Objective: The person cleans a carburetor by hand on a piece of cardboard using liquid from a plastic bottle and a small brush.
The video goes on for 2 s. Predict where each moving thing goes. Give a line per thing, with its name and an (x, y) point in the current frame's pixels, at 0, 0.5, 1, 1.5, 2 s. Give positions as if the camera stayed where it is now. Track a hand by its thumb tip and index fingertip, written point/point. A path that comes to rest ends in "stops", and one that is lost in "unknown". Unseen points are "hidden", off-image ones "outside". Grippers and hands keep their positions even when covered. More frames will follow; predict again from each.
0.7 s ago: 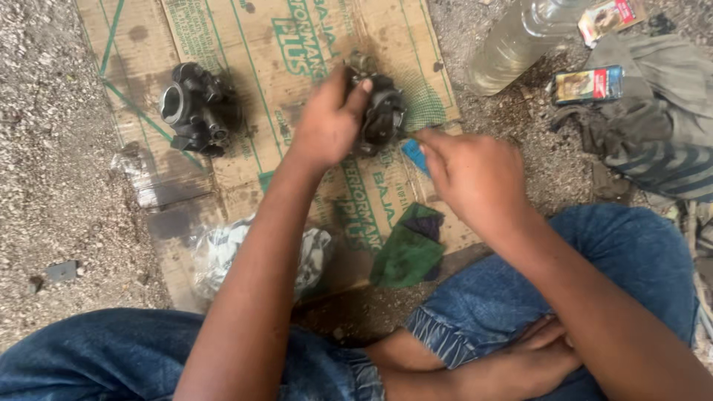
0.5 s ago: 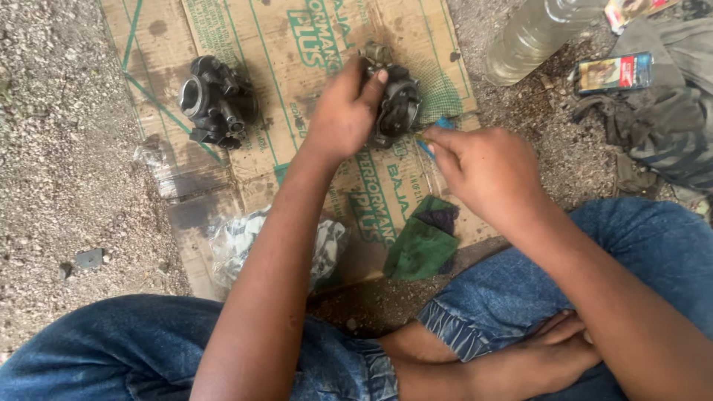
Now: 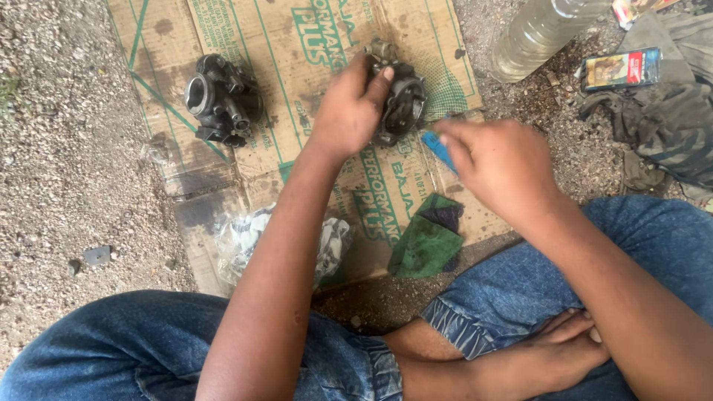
small yellow brush: (429, 129) (438, 129) (428, 134) (437, 121) (441, 121)
left hand: (387, 69)/(372, 69) (386, 71)/(371, 63) (386, 67)/(369, 60) (386, 68)/(366, 54) (386, 70)/(370, 62)
right hand: (443, 137)/(434, 129) (452, 135)/(441, 125) (446, 142)/(434, 131) (447, 139)/(433, 127) (459, 134)/(445, 120)

